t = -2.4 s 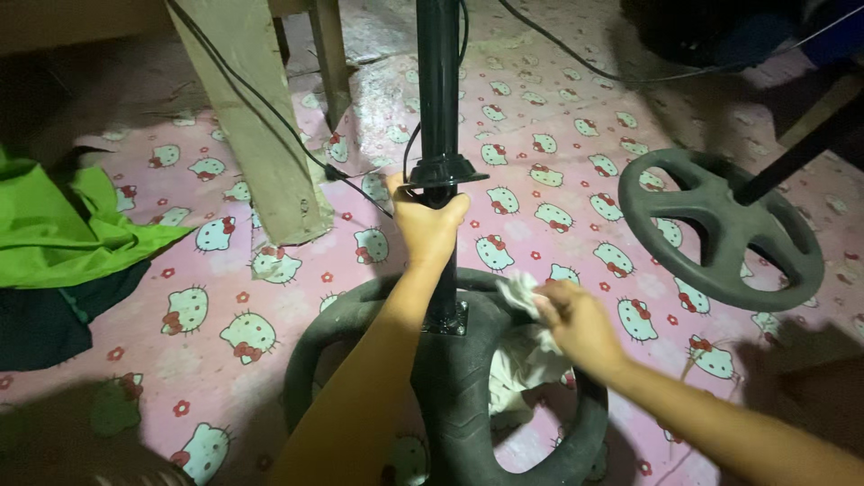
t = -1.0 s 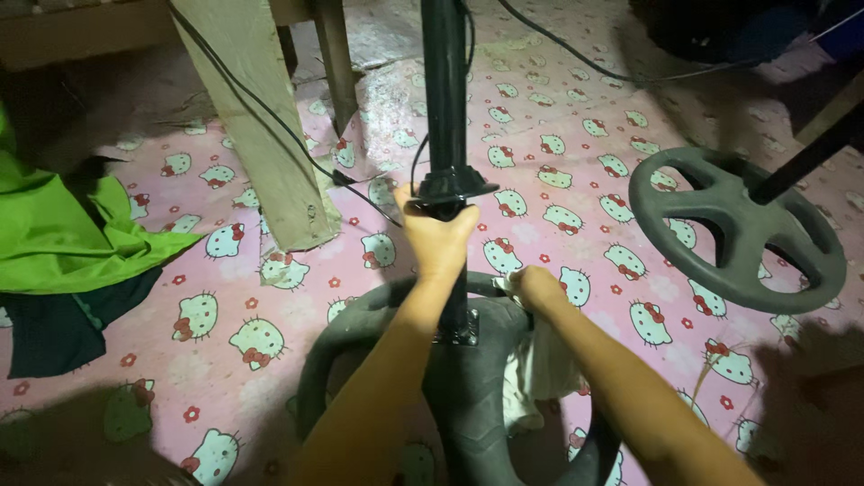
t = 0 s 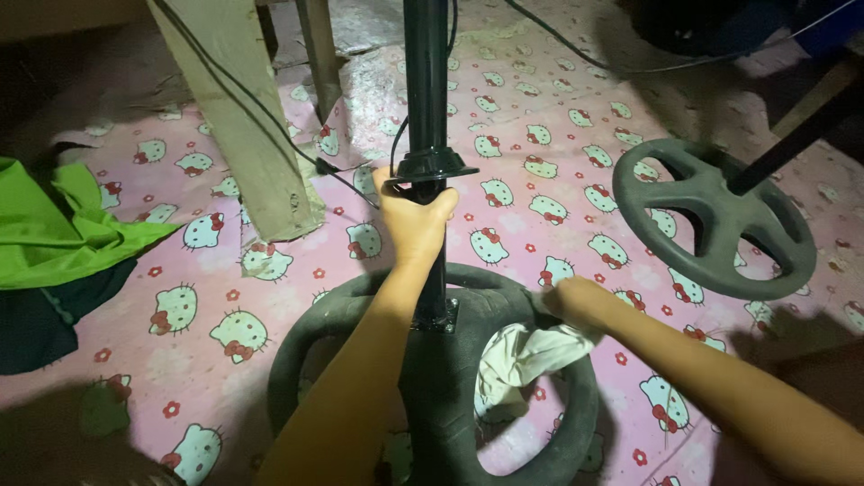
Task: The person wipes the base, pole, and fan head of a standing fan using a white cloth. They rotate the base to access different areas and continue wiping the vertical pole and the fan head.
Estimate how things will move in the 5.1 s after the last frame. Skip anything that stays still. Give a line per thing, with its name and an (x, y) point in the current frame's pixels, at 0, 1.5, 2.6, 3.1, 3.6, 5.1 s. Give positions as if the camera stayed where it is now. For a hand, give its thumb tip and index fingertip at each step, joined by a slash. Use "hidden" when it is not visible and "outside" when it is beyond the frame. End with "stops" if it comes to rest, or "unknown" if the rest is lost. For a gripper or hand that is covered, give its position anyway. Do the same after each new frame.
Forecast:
white cloth: (524, 359) (699, 256) (545, 328) (629, 362) (586, 358) (620, 387)
right hand: (550, 313)/(556, 311) (733, 272)/(733, 263) (545, 324)/(544, 277) (561, 371)/(569, 372) (551, 336)/(568, 331) (539, 380)/(523, 383)

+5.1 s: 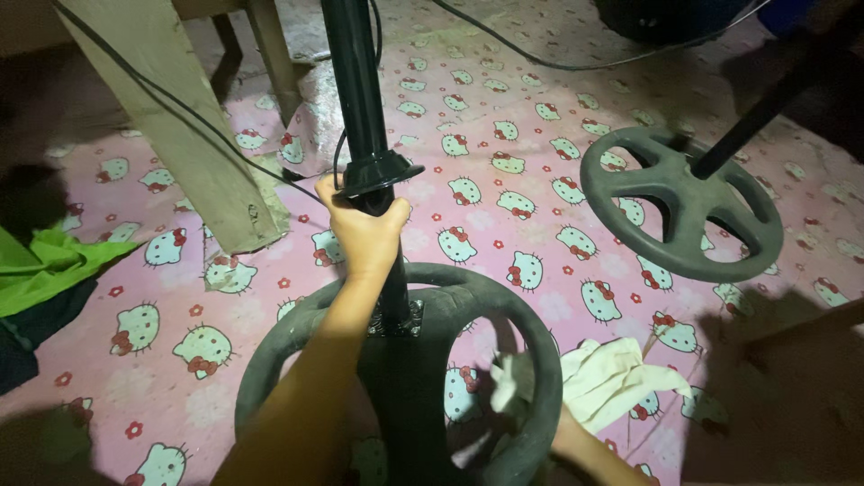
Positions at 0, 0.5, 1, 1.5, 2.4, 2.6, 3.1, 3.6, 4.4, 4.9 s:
white cloth: (594, 382) (583, 386) (582, 382) (583, 378) (541, 365) (537, 404) (554, 363) (539, 373) (541, 312) (482, 276)
right hand: (514, 380)/(498, 384) (477, 353)/(467, 349) (487, 334)/(469, 337) (482, 368)/(466, 375) (523, 355)/(543, 365) (524, 453)/(517, 443) (536, 319)/(537, 317) (529, 330)/(528, 325) (415, 280)/(404, 280) (465, 245)/(454, 238)

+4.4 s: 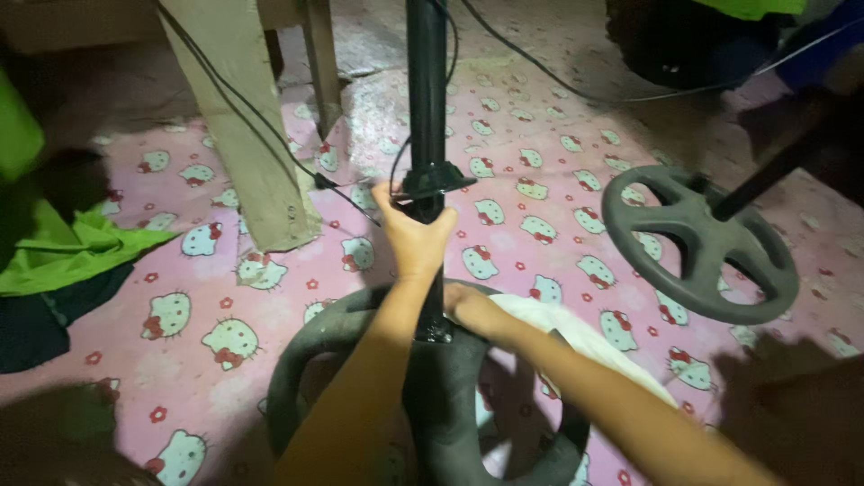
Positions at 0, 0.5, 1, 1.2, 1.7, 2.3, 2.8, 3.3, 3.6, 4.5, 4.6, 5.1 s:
white cloth: (567, 331) (508, 292) (540, 325) (553, 328) (536, 284) (365, 279) (356, 294) (368, 278) (358, 282) (346, 303) (383, 307) (341, 302)
black standing fan: (431, 290) (429, 285) (431, 282) (433, 285) (430, 285) (430, 286) (428, 282) (425, 269) (427, 273) stops
left hand: (449, 206)/(402, 186) (445, 207)/(399, 188) (448, 204)/(403, 186) (448, 203)/(402, 185) (449, 206)/(403, 185) (445, 206)/(398, 184) (386, 233)/(383, 190) (373, 300)/(354, 266) (360, 263)/(368, 249) (350, 312)/(334, 306) (406, 318)/(397, 311) (325, 307)/(304, 290)
right hand: (446, 291)/(434, 291) (494, 262)/(483, 254) (580, 345)/(579, 312) (575, 355)/(579, 344) (565, 263)/(574, 256) (438, 247)/(410, 258) (405, 269)/(413, 263) (406, 261)/(409, 266) (407, 261)/(407, 266) (407, 263)/(411, 268) (407, 261)/(410, 265) (410, 256)/(413, 267)

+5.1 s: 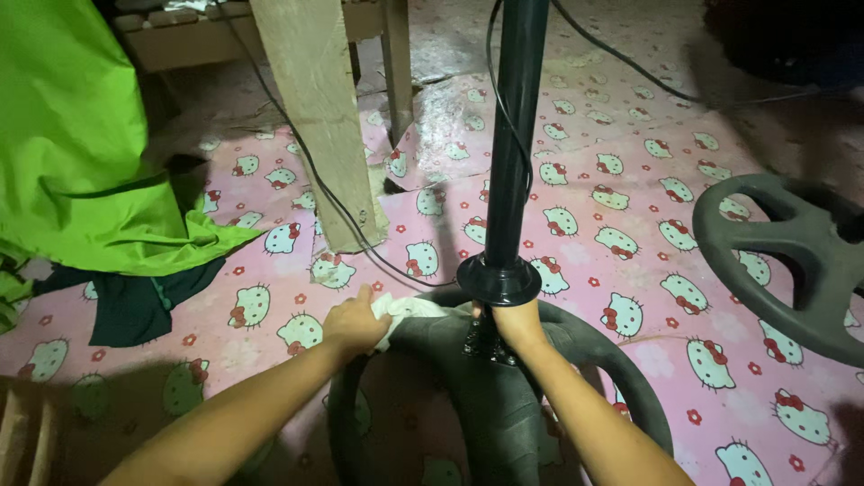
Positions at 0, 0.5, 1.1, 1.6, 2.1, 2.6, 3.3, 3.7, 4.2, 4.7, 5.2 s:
white cloth: (402, 312) (391, 321) (436, 311) (425, 307) (417, 307) (423, 310) (341, 353) (317, 362) (301, 383) (323, 355) (321, 349)
black standing fan: (497, 290) (492, 287) (516, 277) (507, 280) (498, 294) (495, 297) (480, 293) (493, 307) (487, 317) (500, 295) (502, 287)
left hand: (387, 315)/(368, 296) (416, 379)/(401, 365) (426, 323)/(409, 333) (452, 364)/(433, 365) (423, 301)/(390, 293) (402, 315)/(400, 312) (389, 353)/(374, 341) (380, 364)/(363, 352) (365, 373)/(340, 357) (376, 335)/(359, 325) (385, 339)/(364, 320)
right hand: (476, 272)/(477, 284) (470, 265)/(470, 275) (496, 261)/(497, 265) (485, 270)/(486, 276) (472, 283)/(475, 283) (477, 279)/(483, 286) (455, 280)/(460, 282) (480, 303)/(481, 294) (479, 313)/(474, 303) (481, 289)/(488, 282) (482, 284)/(488, 272)

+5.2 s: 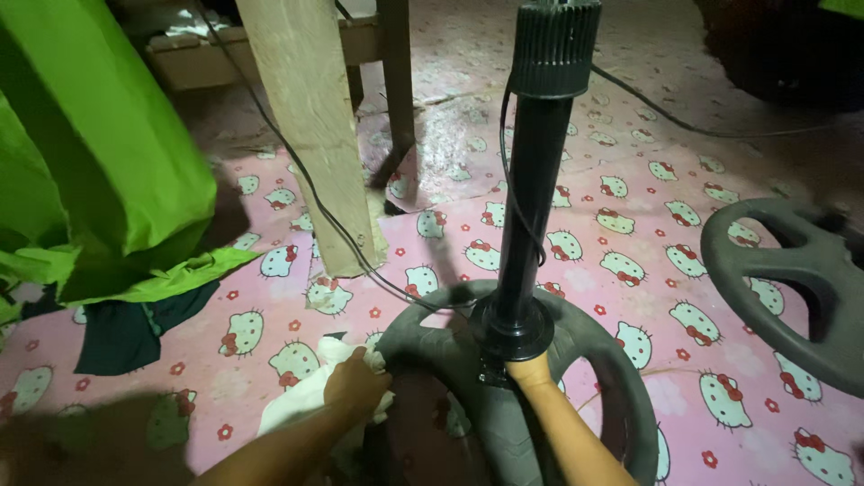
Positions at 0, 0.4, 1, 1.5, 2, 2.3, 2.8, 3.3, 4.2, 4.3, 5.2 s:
white cloth: (317, 387) (318, 385) (317, 372) (345, 435) (544, 425) (449, 454) (396, 340) (431, 455) (529, 472) (539, 449) outside
black standing fan: (512, 328) (512, 335) (504, 343) (495, 342) (492, 356) (514, 342) (516, 339) (525, 353) (516, 352) (517, 354) (522, 333)
left hand: (386, 377)/(364, 355) (396, 370)/(368, 353) (377, 366)/(364, 349) (405, 389)/(393, 384) (480, 380)/(502, 378) (378, 348)/(382, 345) (380, 307)/(375, 310) (397, 349)/(389, 325) (418, 396)/(395, 371) (425, 419)/(397, 398) (420, 374)/(397, 346)
right hand: (490, 320)/(495, 307) (492, 330)/(494, 318) (483, 333)/(487, 319) (475, 340)/(480, 326) (493, 400)/(499, 382) (436, 402)/(438, 379) (401, 389)/(402, 367) (389, 406)/(388, 382) outside/(556, 480) (573, 471)/(561, 440) (587, 442)/(589, 432)

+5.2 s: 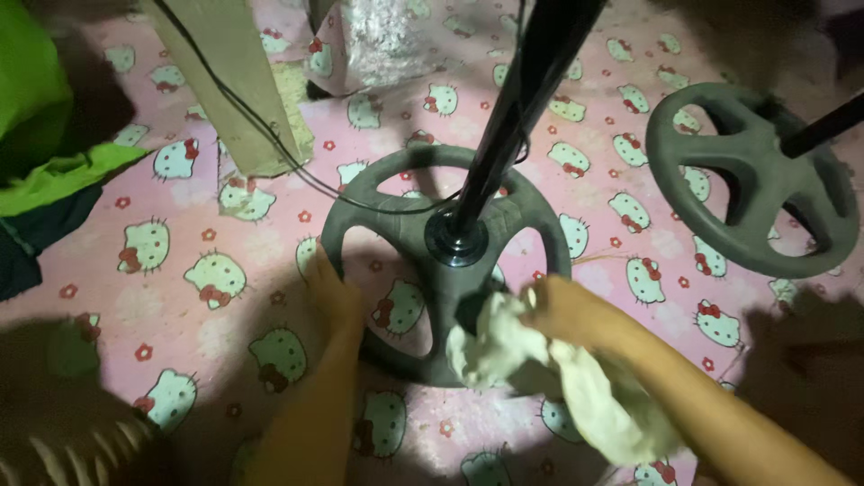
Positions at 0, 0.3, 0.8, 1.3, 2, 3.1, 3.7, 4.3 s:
white cloth: (553, 367) (470, 306) (472, 289) (508, 289) (489, 311) (511, 356) (580, 331) (558, 310)
left hand: (356, 271)/(328, 243) (351, 279)/(320, 253) (351, 281)/(317, 256) stops
right hand: (520, 322)/(523, 312) (430, 298)/(448, 259) (442, 264)/(462, 253) (491, 289)/(495, 263) (457, 313)/(450, 289) (477, 402)/(459, 362) (555, 326)/(566, 321) (536, 303)/(552, 280)

